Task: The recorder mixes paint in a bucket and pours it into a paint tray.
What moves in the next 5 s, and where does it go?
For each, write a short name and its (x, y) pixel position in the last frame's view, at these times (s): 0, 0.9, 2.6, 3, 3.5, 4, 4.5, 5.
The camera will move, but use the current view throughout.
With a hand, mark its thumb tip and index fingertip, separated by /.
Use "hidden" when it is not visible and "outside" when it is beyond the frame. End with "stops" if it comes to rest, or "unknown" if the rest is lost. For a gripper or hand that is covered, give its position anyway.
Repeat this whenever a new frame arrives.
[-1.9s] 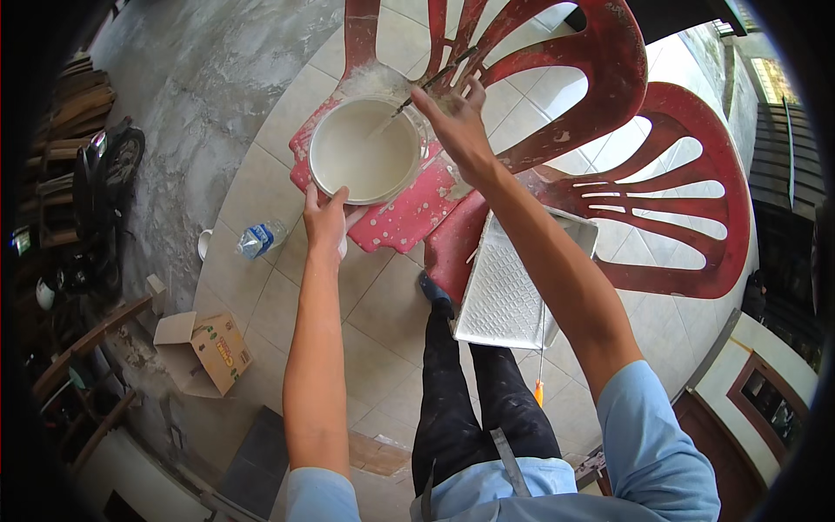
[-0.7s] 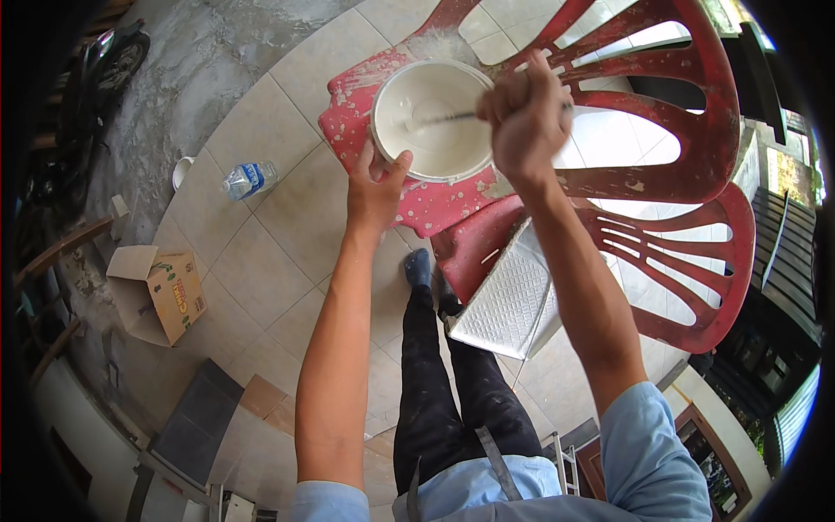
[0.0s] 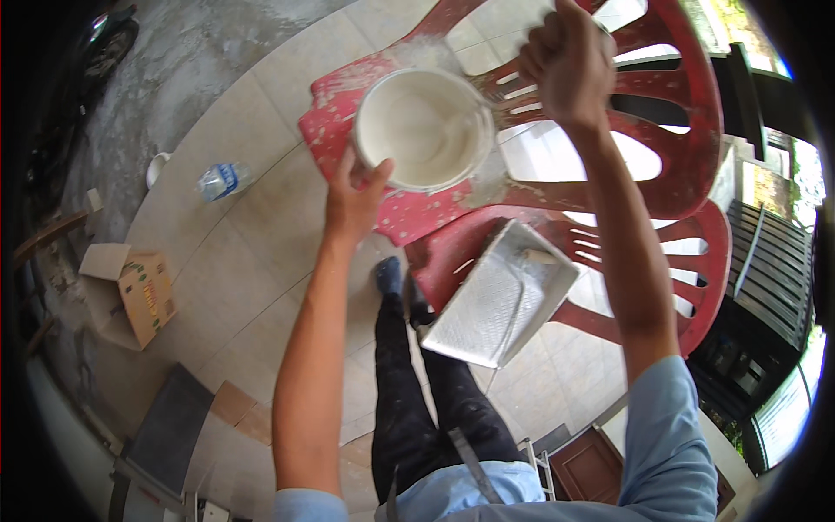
paint-coated metal stirring rod: (502, 104) (510, 101) (506, 119) (458, 144) (438, 136) (426, 137) (422, 94) (445, 66)
right hand: outside/(569, 52) outside/(580, 41) (562, 34)/(564, 89) (506, 53)/(516, 106) (494, 35)/(503, 98) (484, 38)/(485, 100) outside/(475, 49) outside/(497, 17)

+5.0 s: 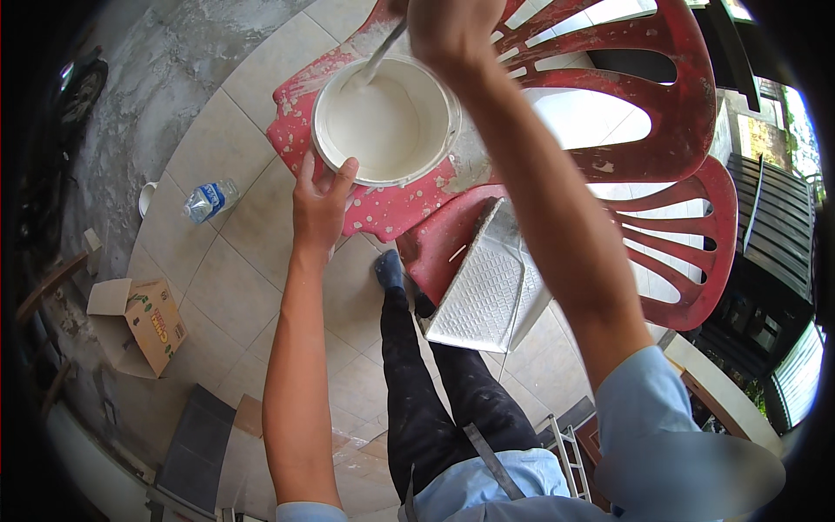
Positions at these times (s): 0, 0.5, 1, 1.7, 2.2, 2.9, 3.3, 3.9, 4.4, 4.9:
paint-coated metal stirring rod: (390, 42) (428, 21) (445, 34) (403, 83) (376, 78) (447, 141) (435, 123) (442, 178) (434, 202) (389, 206)
left hand: (358, 159)/(326, 135) (362, 156)/(331, 134) (359, 157)/(329, 139) (353, 165)/(325, 143) (356, 161)/(330, 140) (360, 158)/(331, 139) (356, 162)/(319, 143) (439, 78)/(436, 52) (412, 96)/(423, 78) (319, 118)/(325, 96)
right hand: outside outside outside outside/(466, 58) outside/(436, 50) (524, 43)/(532, 107) (539, 73)/(513, 130) (472, 182)/(455, 170) (433, 217)/(448, 188) (363, 256)/(369, 240)

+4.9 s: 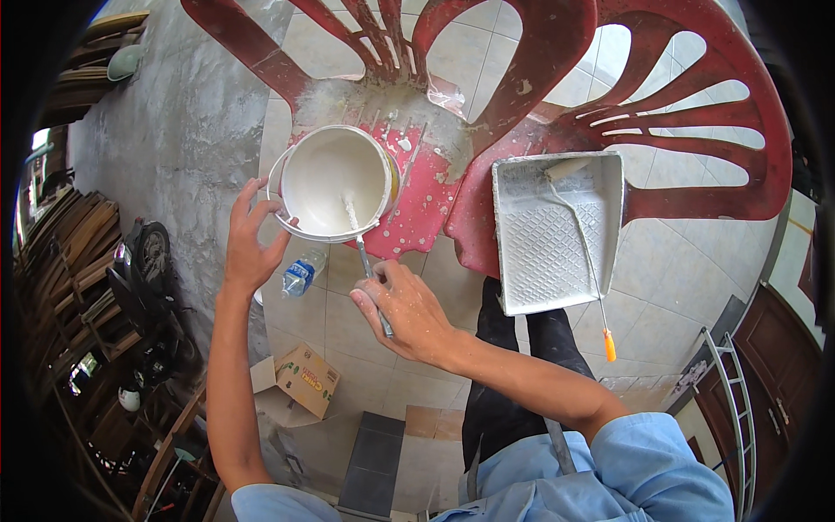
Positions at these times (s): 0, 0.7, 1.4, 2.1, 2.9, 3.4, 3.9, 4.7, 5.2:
white paint bucket: (335, 184) (335, 184) (338, 187) (332, 210) (335, 216) (356, 236) (369, 247) (442, 251) (454, 238)
paint-coated metal stirring rod: (364, 254) (380, 234) (390, 233) (386, 157) (411, 189) (432, 182) (451, 202) (579, 264) (611, 293)
left hand: (289, 224)/(280, 211) (338, 128)/(327, 126) (325, 128)/(315, 139) (280, 196)/(294, 208) (301, 212)/(294, 205) (313, 260)/(311, 246) (325, 280)/(322, 258) (400, 289)/(393, 265) (432, 272)/(418, 245)
right hand: (360, 301)/(362, 286) (385, 236)/(384, 217) (387, 211)/(371, 214) (376, 153)/(373, 186) (397, 184)/(395, 196) (415, 183)/(411, 198) (431, 200)/(420, 216) (603, 255)/(580, 260) (632, 306)/(621, 296)

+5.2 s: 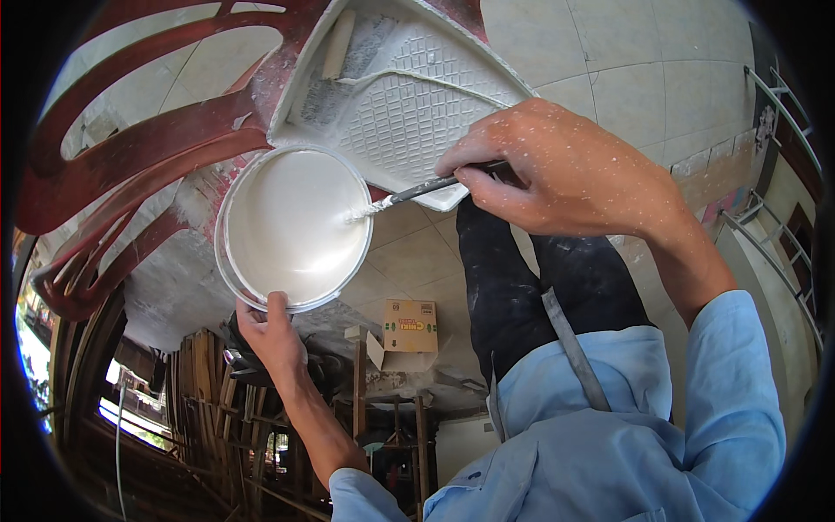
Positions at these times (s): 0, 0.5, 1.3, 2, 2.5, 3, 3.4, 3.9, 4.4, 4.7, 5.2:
white paint bucket: (295, 228) (289, 221) stops
paint-coated metal stirring rod: (407, 196) (404, 198) (403, 213) (457, 212) (499, 198) (539, 159) (485, 145) (483, 152) (484, 154) (484, 158) (484, 161)
left hand: (275, 293)/(262, 276) (267, 285)/(255, 271) (261, 282)/(252, 268) (265, 278)/(253, 264) stops
right hand: (473, 179)/(460, 166) (459, 199)/(466, 190) (456, 203)/(460, 194) (603, 212)/(598, 205) (625, 212)/(610, 194) (688, 191)/(678, 185) (576, 169)/(573, 165) (580, 181)/(575, 177) (588, 186)/(584, 185) (588, 191)/(585, 190) (595, 193)/(592, 195)

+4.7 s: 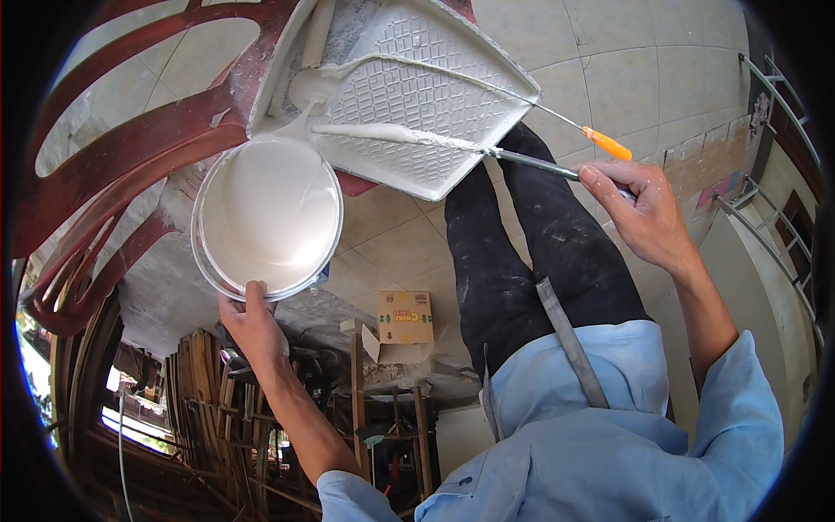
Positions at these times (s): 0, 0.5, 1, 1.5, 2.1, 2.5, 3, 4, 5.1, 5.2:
paint-coated metal stirring rod: (472, 146) (473, 149) (478, 153) (467, 164) (476, 169) (479, 169) (483, 171) (468, 142) (452, 163) (454, 162)
right hand: (585, 178)/(581, 177) (593, 180)/(589, 182) (596, 185)/(590, 192) (601, 205)/(593, 207) (611, 211)/(602, 217) (616, 212)/(610, 221) (620, 214)/(614, 227) (563, 186)/(558, 173) (584, 198)/(574, 211) (583, 196)/(572, 209)

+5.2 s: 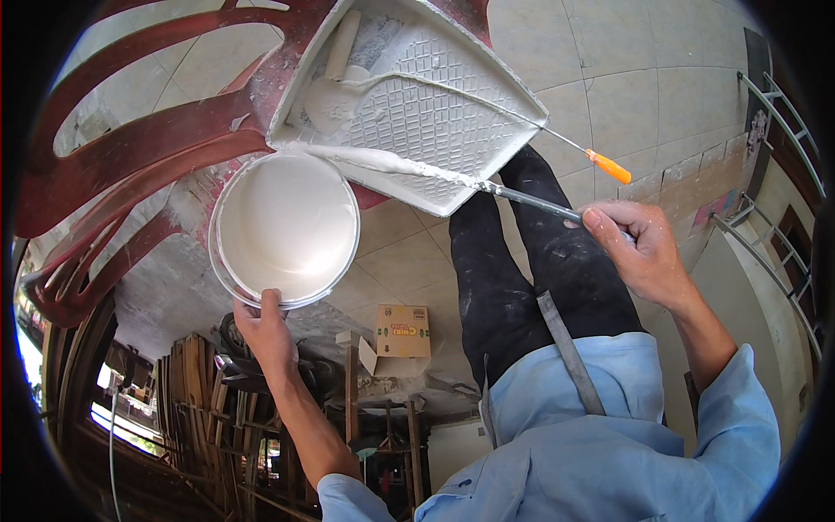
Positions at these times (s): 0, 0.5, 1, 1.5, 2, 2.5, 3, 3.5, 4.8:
white paint bucket: (286, 228) (285, 231) (281, 235) (281, 242) (280, 247) (289, 245) (283, 251) (274, 246) (218, 238)
paint-coated metal stirring rod: (467, 180) (468, 186) (440, 235) (365, 270) (312, 298) (326, 303) stops
left hand: (269, 290)/(253, 273) (270, 291)/(254, 275) (268, 295)/(252, 276) (260, 297)/(245, 280) (259, 297)/(247, 281) (267, 291)/(254, 275) (269, 288)/(257, 268) (269, 286)/(256, 265) (228, 270)/(215, 257)
right hand: (589, 215)/(578, 227) (605, 219)/(592, 233) (581, 259)/(574, 256) (457, 330)/(456, 304) (332, 359)/(332, 319) (340, 261)/(343, 241) (324, 267)/(339, 249) (313, 259)/(325, 240) (235, 239)/(241, 216)

